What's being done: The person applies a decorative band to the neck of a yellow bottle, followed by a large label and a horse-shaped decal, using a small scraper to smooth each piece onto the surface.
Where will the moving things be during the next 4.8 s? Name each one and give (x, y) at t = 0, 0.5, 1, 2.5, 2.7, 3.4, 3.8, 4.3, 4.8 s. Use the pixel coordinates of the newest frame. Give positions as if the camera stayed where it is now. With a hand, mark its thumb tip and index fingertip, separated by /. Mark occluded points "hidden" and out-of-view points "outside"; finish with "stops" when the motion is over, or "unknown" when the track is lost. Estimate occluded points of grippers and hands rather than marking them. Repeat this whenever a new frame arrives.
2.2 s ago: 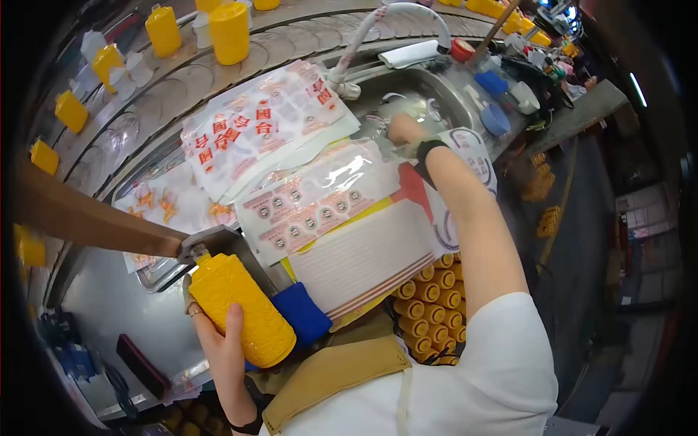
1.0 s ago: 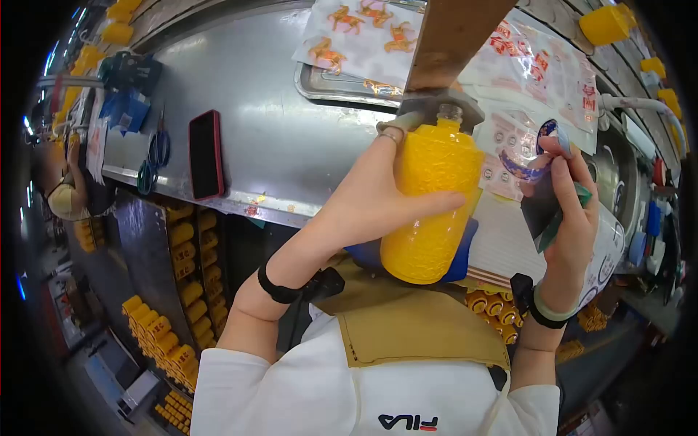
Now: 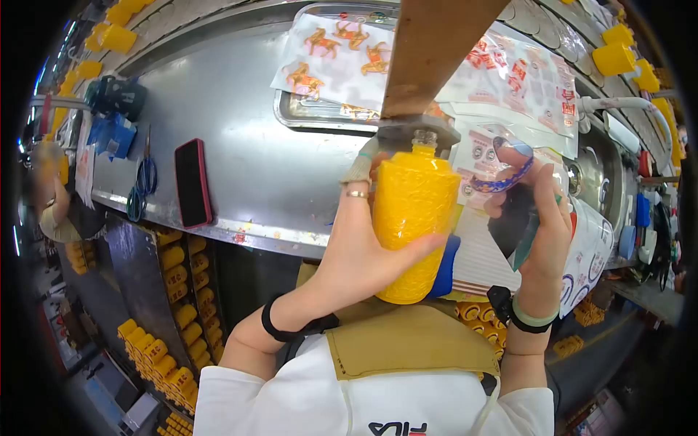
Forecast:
yellow embossed bottle: (414, 225) (416, 223) (417, 216) (420, 216) (422, 212) (418, 218) stops
purple patterned band decal: (506, 182) (507, 158) (471, 149) (432, 167) stops
small dark green scraper: (516, 229) (532, 198) (502, 180) (515, 183) (498, 211) (510, 206) (495, 215) (491, 214) (512, 210)
left hand: (429, 239)/(378, 144) (435, 236)/(382, 145) (447, 241)/(391, 151) (434, 229)/(407, 163) (443, 231)/(416, 158) (424, 237)/(397, 159) (440, 232)/(425, 169) (440, 234)/(422, 166) (412, 223)/(394, 160)
right hand: (546, 165)/(501, 151) (495, 168)/(499, 122) (472, 152)/(464, 116) (494, 167)/(506, 143) (464, 188)/(459, 163) (467, 186)/(467, 163) (449, 194)/(450, 170) (448, 197)/(443, 167) (473, 189)/(472, 162)

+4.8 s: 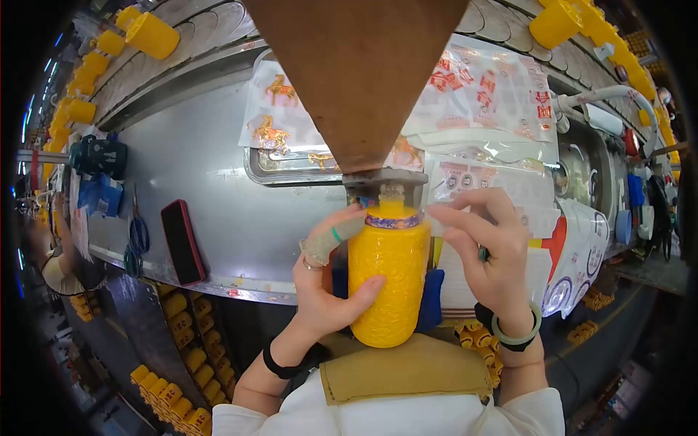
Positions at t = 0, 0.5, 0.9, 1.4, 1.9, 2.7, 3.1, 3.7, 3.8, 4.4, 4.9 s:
small dark green scraper: (482, 253) (474, 255) (458, 261) (457, 260) (473, 260) (476, 258) (461, 270) (455, 268) (455, 268) (461, 261) (455, 269)
left hand: (384, 276)/(357, 221) (396, 280)/(367, 226) (414, 281)/(390, 226) (413, 284)/(382, 225) (405, 287)/(363, 219) (398, 285)/(360, 220) (391, 282)/(365, 222) (390, 281)/(369, 224) (391, 281)/(372, 226) (394, 282)/(354, 210) (387, 284)/(351, 218)
right hand: (440, 236)/(436, 210) (432, 240)/(428, 220) (415, 243)/(412, 224) (412, 245)/(407, 224) (430, 237)/(426, 220) (429, 237)/(427, 217) (422, 250)/(417, 222) (417, 249)/(409, 222) (418, 249)/(409, 222) (431, 240)/(425, 214) (422, 248)/(415, 219)

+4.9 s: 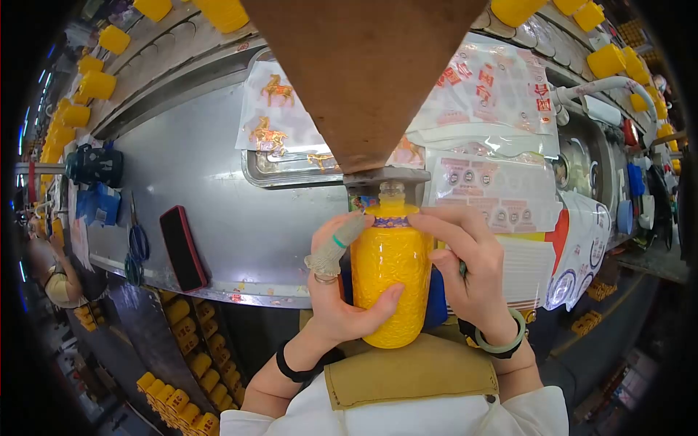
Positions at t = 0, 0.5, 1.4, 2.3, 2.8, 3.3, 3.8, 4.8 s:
purple patterned band decal: (390, 221) (389, 222) (380, 207) (402, 219) (400, 223) (411, 216) (414, 216) hidden
small dark green scraper: (461, 268) (463, 269) hidden hidden (458, 271) (441, 318) (424, 353) (427, 339)
left hand: (393, 285)/(353, 220) (389, 288)/(361, 222) (284, 203)/(337, 201) (309, 225)/(365, 191) (367, 271)/(381, 221) (344, 230)/(369, 202) (351, 236)/(359, 198) (364, 232)/(379, 202)
right hand: (427, 248)/(419, 219) (428, 248)/(418, 219) (417, 309)/(432, 256) (415, 351)/(438, 284) (410, 275)/(420, 216) (405, 325)/(432, 258) (414, 334)/(421, 283) (408, 335)/(429, 277)

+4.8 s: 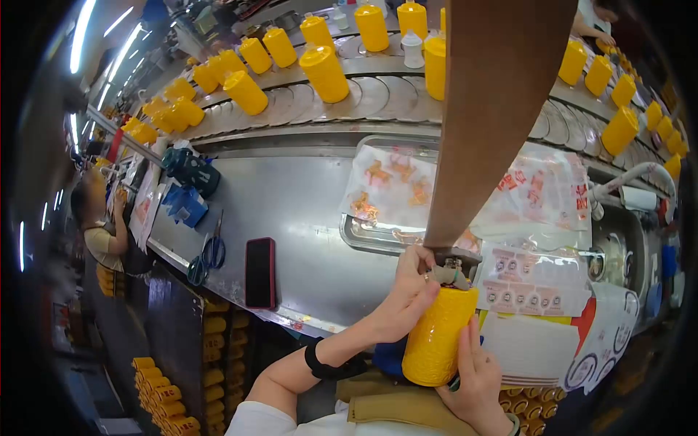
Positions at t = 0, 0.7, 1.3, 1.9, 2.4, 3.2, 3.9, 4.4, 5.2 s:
purple patterned band decal: hidden (463, 282) (461, 283) (461, 284) (462, 280) (450, 273) (455, 271) (454, 263) (453, 269)
small dark green scraper: (455, 383) hidden hidden hidden (449, 388) hidden hidden (500, 399) (467, 396)
thin gold decal strip: hidden hidden hidden hidden hidden hidden (497, 372) (466, 380) (426, 383)
left hand: (432, 283)/(444, 269) (420, 274)/(430, 264) (418, 268)/(429, 263) (419, 268)/(438, 270) (420, 266)/(441, 270) (382, 318)/(391, 287) (427, 370)/(411, 332) (433, 372)/(414, 320) (417, 383)/(407, 337)
right hand: (438, 382)/(467, 328) (440, 377)/(474, 321) (450, 370)/(474, 323) (449, 367)/(468, 325) (458, 368)/(465, 331) (493, 371)/(504, 370) (508, 376)/(512, 374) (478, 387)/(482, 386) (438, 387)/(444, 388)

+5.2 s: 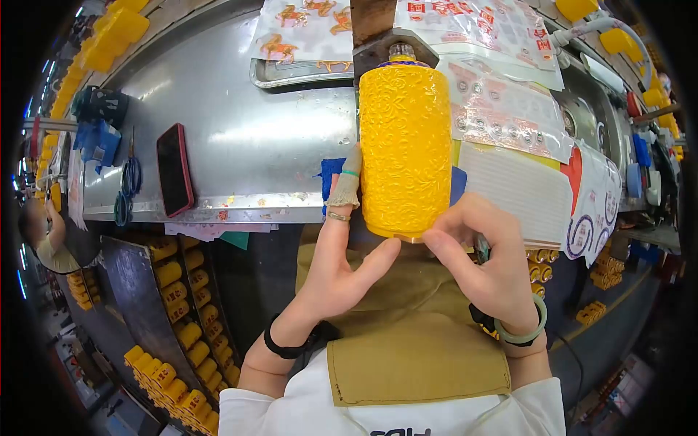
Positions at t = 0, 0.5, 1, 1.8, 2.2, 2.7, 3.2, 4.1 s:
small dark green scraper: (481, 247) (484, 245) (484, 245) (486, 244) (497, 241) (499, 239) stops
thin gold decal strip: (410, 238) (412, 236) (411, 235) (414, 234) (419, 235) (423, 234) (429, 234) (431, 233)
left hand: (395, 243)/(360, 169) (387, 240)/(357, 156) (395, 237)/(355, 153) (379, 236)/(398, 228) (385, 225)/(391, 214) (398, 230)/(385, 204) (406, 232)/(410, 212) (402, 239)/(405, 225)
right hand: (431, 240)/(440, 240) (433, 236)/(447, 235) (432, 236)/(448, 234) (435, 237)/(451, 235) (450, 234)/(458, 232) (453, 230)/(459, 229) stops

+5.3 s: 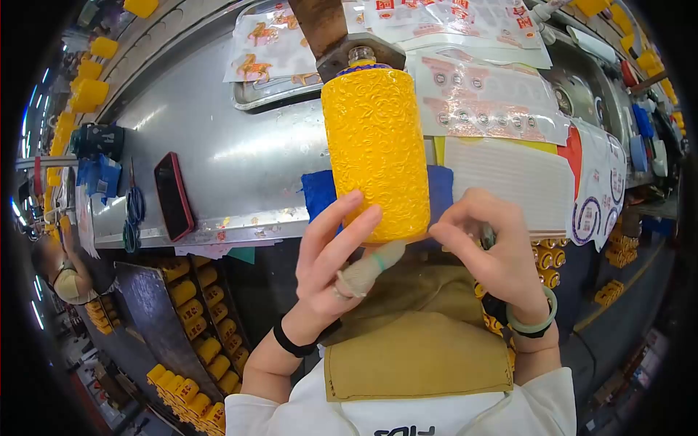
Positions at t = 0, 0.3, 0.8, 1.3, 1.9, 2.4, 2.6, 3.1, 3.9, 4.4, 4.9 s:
small dark green scraper: (486, 235) (486, 236) (482, 238) (482, 241) (473, 239) (494, 226) (495, 231) (483, 232) (500, 225) (536, 225) (509, 223)
thin gold decal strip: (412, 239) (401, 243) (398, 244) (401, 245) (395, 242) (393, 243) (398, 243) (405, 242) (406, 243) (397, 241) hidden
left hand: (374, 237)/(391, 234) (360, 237)/(354, 221) (371, 239)/(352, 212) (370, 241)/(361, 220) (369, 237)/(355, 216) (369, 235)/(348, 209) (367, 238)/(360, 225) (399, 245)/(386, 251) (376, 240)/(374, 221) (392, 238)/(405, 236) (396, 240)/(423, 234)
right hand: (438, 233)/(443, 230) (434, 235)/(439, 231) (431, 237)/(439, 232) (431, 238)/(439, 234) (422, 237)/(435, 234) (452, 218)/(459, 218) (460, 211)/(449, 215) (490, 236)/(448, 218) (531, 209)/(468, 204) (581, 204)/(510, 166) (523, 218)/(467, 179)

